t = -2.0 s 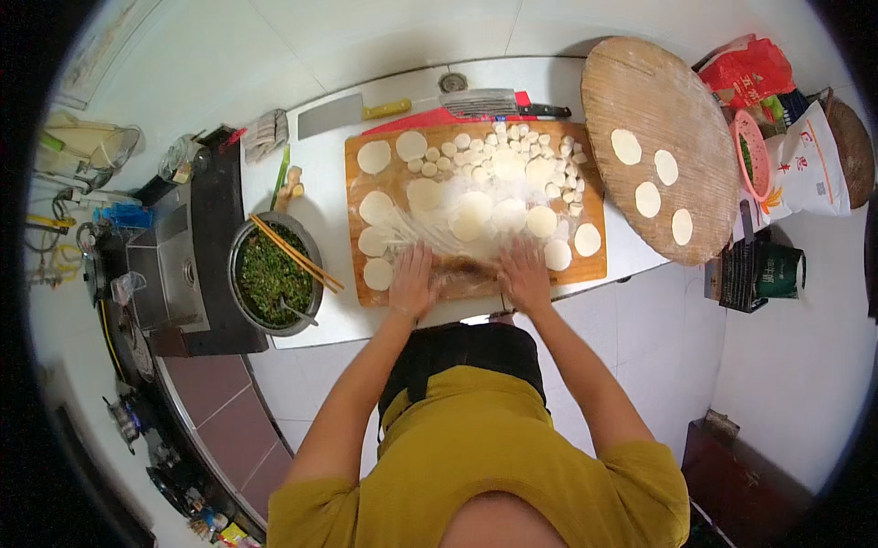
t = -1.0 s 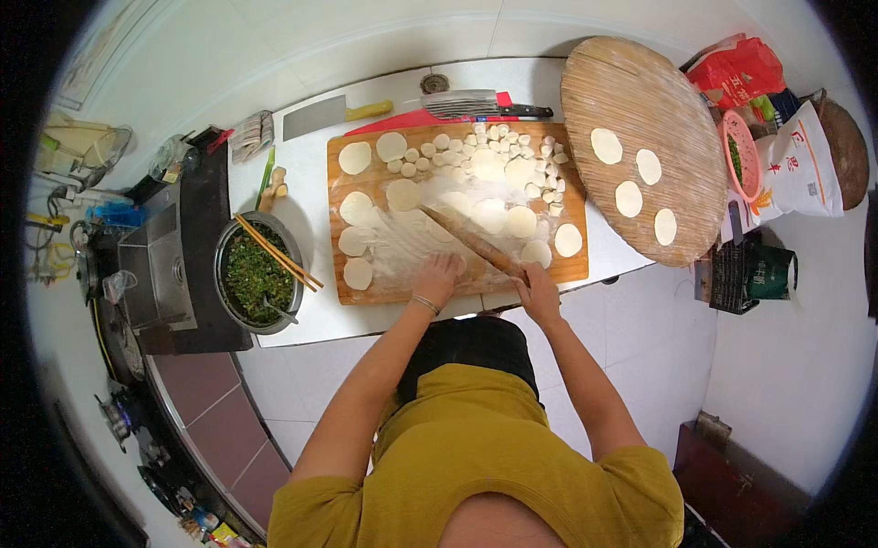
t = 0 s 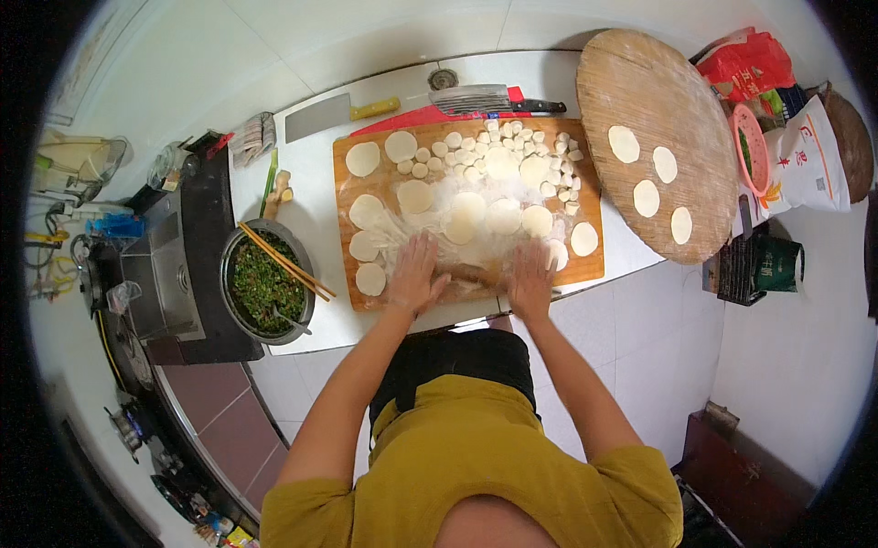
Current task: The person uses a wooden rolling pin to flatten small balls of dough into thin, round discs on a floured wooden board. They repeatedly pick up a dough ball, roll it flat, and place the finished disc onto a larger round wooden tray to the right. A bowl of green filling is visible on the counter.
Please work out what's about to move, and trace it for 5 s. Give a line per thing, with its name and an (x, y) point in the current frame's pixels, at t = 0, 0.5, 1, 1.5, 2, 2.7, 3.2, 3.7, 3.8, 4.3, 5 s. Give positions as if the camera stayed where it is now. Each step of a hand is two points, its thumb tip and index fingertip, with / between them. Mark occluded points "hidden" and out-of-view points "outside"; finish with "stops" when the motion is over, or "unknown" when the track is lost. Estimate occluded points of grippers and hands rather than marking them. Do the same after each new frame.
wooden rolling pin: (473, 275) (470, 290) (505, 242) (468, 263) (468, 258) (490, 272) (513, 236) (630, 235) (645, 248) (601, 224) (538, 229)
piece of white dough: (465, 273) (465, 273) (472, 265) (463, 267) (463, 267) (477, 270) (471, 262) (606, 194) (635, 154) (639, 111) (639, 111)
left hand: (444, 277)/(430, 239) (436, 294)/(422, 258) (482, 280)/(464, 251) (441, 272)/(424, 240) (442, 264)/(422, 229) (473, 277)/(473, 260) (462, 256)/(466, 249) (599, 181)/(601, 177) (631, 139)/(632, 137) (462, 177)/(454, 172) (431, 193)/(423, 181)
right hand: (510, 274)/(520, 243) (496, 302)/(502, 272) (535, 279)/(543, 262) (498, 257)/(501, 231) (499, 241)/(505, 209) (514, 284)/(514, 268) (540, 271)/(537, 272) (635, 293)/(626, 288) (647, 299)/(638, 294) (623, 275)/(614, 271) (564, 286)/(558, 279)

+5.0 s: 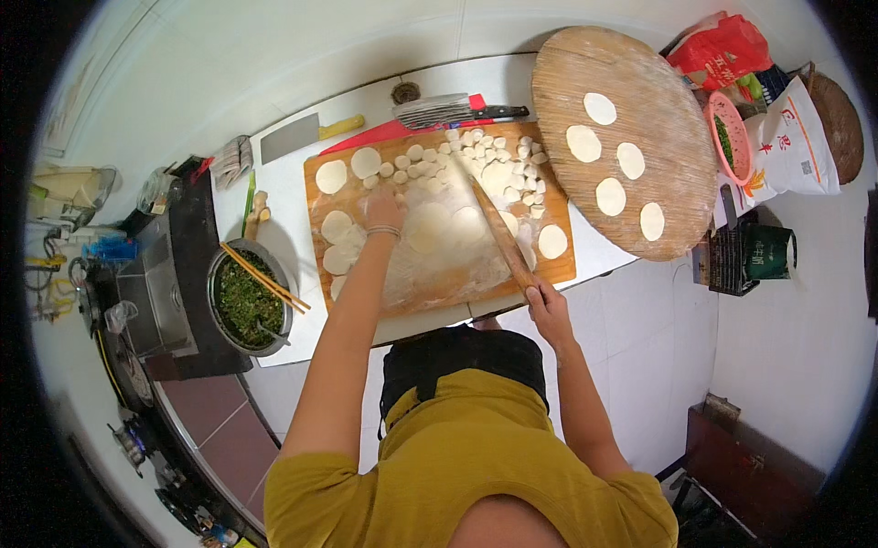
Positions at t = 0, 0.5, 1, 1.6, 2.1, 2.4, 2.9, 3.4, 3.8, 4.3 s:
wooden rolling pin: (502, 234) (458, 254) (439, 274) (440, 292) (447, 269) (458, 257) (476, 270) (442, 291) (439, 291) (435, 280)
piece of white dough: (388, 192) (428, 278) (433, 280) (433, 280) (447, 271) (420, 269) (435, 279) stops
left hand: (400, 205)/(393, 193) (443, 301)/(440, 267) (417, 283)/(399, 247) (413, 305)/(398, 270) (441, 275)/(438, 263) (413, 271)/(406, 259) (442, 297)/(425, 262) (413, 306)/(398, 271) (411, 308)/(396, 273) (408, 294)/(388, 260)
right hand: (530, 290)/(526, 283) (486, 296)/(492, 292) (466, 279)/(474, 250) (471, 297)/(475, 271) (477, 301)/(480, 293) (483, 293)/(494, 278) (502, 294)/(509, 282) (477, 294)/(482, 264) (476, 293)/(478, 262) (465, 269)/(471, 239)

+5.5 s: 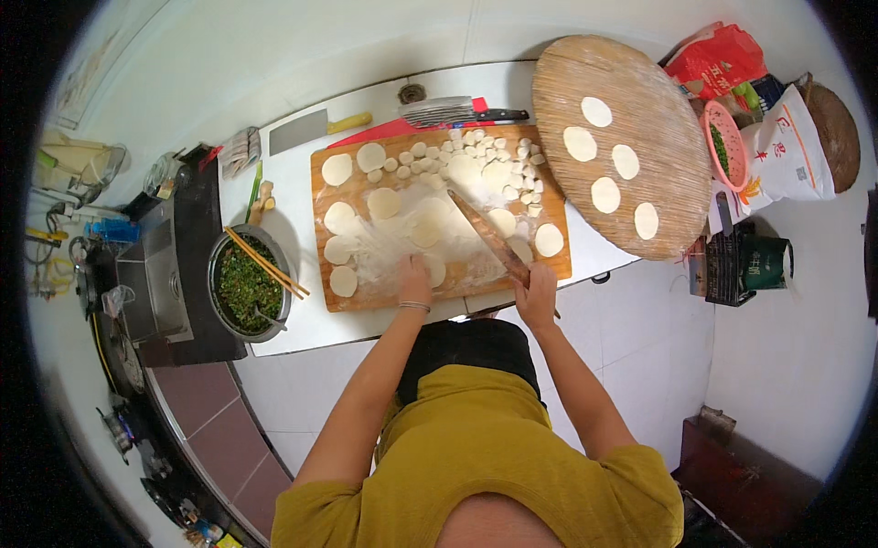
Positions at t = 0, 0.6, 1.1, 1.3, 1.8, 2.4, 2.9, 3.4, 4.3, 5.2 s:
wooden rolling pin: (495, 244) (562, 245) (627, 248) (593, 254) (511, 243) (473, 256) (448, 280) (428, 283) (439, 266) (466, 251)
piece of white dough: (431, 270) (505, 228) (660, 185) stops
piece of white dough: (375, 175) (375, 175) (373, 176) (372, 176) (371, 177) (391, 220) (425, 274) (425, 274) (437, 266) (435, 273)
left hand: (427, 270)/(418, 256) (494, 236)/(494, 228) (619, 170)/(619, 160) (522, 184)/(519, 173) (377, 204)/(364, 191) (403, 223)/(400, 215) (405, 293)/(390, 261) (401, 297)/(388, 263) (431, 270)/(436, 260) (447, 300)/(451, 263)
right hand: (515, 281)/(527, 266) (569, 288)/(580, 277) (626, 300)/(637, 291) (600, 298)/(611, 287) (532, 284)/(542, 270) (490, 298)/(500, 285) (474, 295)/(477, 280) (452, 287)/(455, 256) (463, 293)/(459, 297) (488, 288)/(497, 274)

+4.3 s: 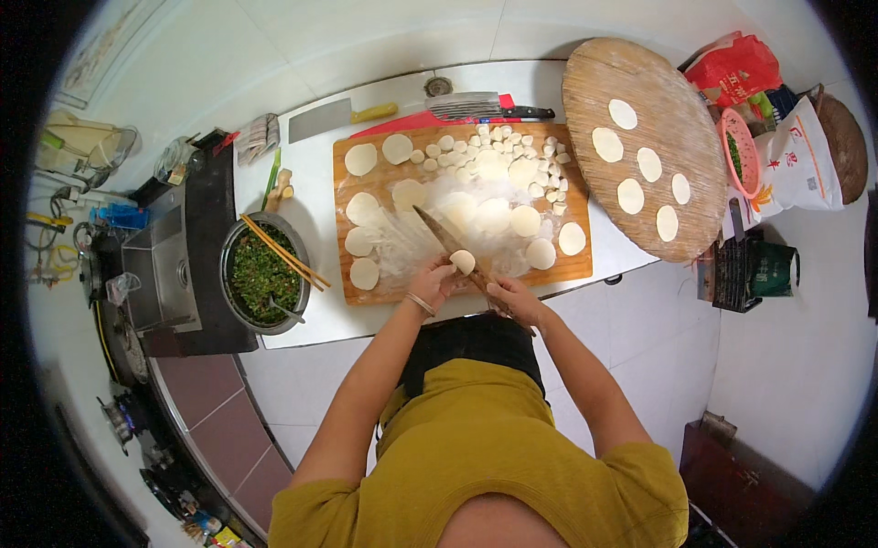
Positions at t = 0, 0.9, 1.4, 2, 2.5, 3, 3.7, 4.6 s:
wooden rolling pin: (464, 260) (490, 247) (473, 257) (460, 278) (464, 278) (467, 245) (526, 239) (489, 240)
piece of white dough: (462, 260) (459, 267) (463, 264) (463, 264) (463, 264) (454, 260) (448, 217) (384, 233)
left hand: (455, 265)/(460, 255) (469, 295)/(473, 258) (447, 253)/(433, 218) (435, 281)/(424, 245) (428, 278)/(411, 244) (455, 259)/(448, 248) (461, 231)/(450, 219) (407, 247)/(389, 216)
right hand: (488, 288)/(482, 293) (511, 284)/(521, 271) (500, 255)/(514, 225) (492, 274)/(507, 243) (484, 294)/(495, 275) (501, 272)/(502, 268) (550, 276)/(549, 278) (516, 279)/(518, 282)

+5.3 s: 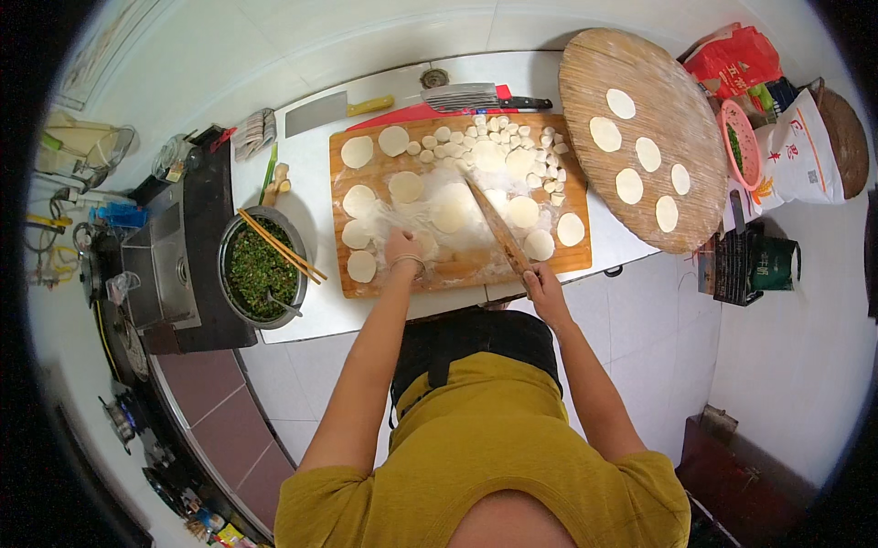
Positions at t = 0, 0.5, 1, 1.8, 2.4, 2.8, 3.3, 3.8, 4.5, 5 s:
wooden rolling pin: (501, 233) (505, 237) (491, 248) (454, 243) (453, 246) (487, 240) (457, 244) (445, 255) (465, 232) (447, 275)
piece of white dough: (421, 247) (438, 245) (450, 251) stops
left hand: (414, 242)/(407, 235) (442, 263)/(437, 246) (453, 288)/(451, 251) (427, 256)/(409, 222) (432, 254)/(408, 228) (461, 274)/(454, 243) (428, 261)/(412, 227) (420, 270)/(405, 235) (455, 270)/(438, 240) (418, 291)/(406, 260)
right hand: (526, 273)/(527, 274) (531, 277)/(530, 278) (517, 279)/(527, 270) (479, 233)/(490, 201) (480, 263)/(481, 245) (512, 259)/(515, 238) (479, 241)/(479, 212) (469, 254)/(478, 219) (493, 263)/(497, 244) (481, 277)/(477, 257)

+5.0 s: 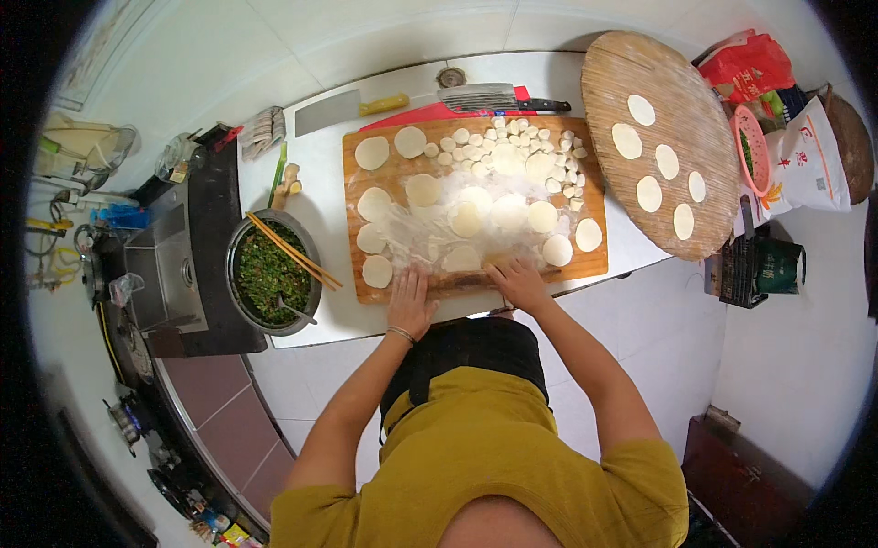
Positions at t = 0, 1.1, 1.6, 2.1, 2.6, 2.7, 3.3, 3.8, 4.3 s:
wooden rolling pin: (464, 279) (548, 232) (574, 232) (615, 226) (663, 233) (655, 234) (567, 225) (539, 239) (501, 242)
piece of white dough: (462, 259) (455, 260) (445, 257) (548, 210) (682, 143) stops
piece of white dough: (444, 159) (444, 159) (444, 159) hidden hidden hidden (440, 160) (443, 154) (453, 254)
left hand: (434, 296)/(421, 264) (450, 258)/(439, 247) (438, 252)/(428, 252) (534, 201)/(534, 188) (633, 130)/(629, 120) (604, 145)/(602, 136) (439, 178)/(429, 165) (445, 169)/(441, 155) (457, 267)/(456, 249)
right hand: (498, 281)/(494, 260) (565, 281)/(575, 271) (592, 282)/(598, 269) (627, 279)/(630, 266) (663, 286)/(666, 277) (658, 285)/(661, 276) (587, 273)/(593, 261) (551, 289)/(560, 281) (523, 288)/(534, 280)

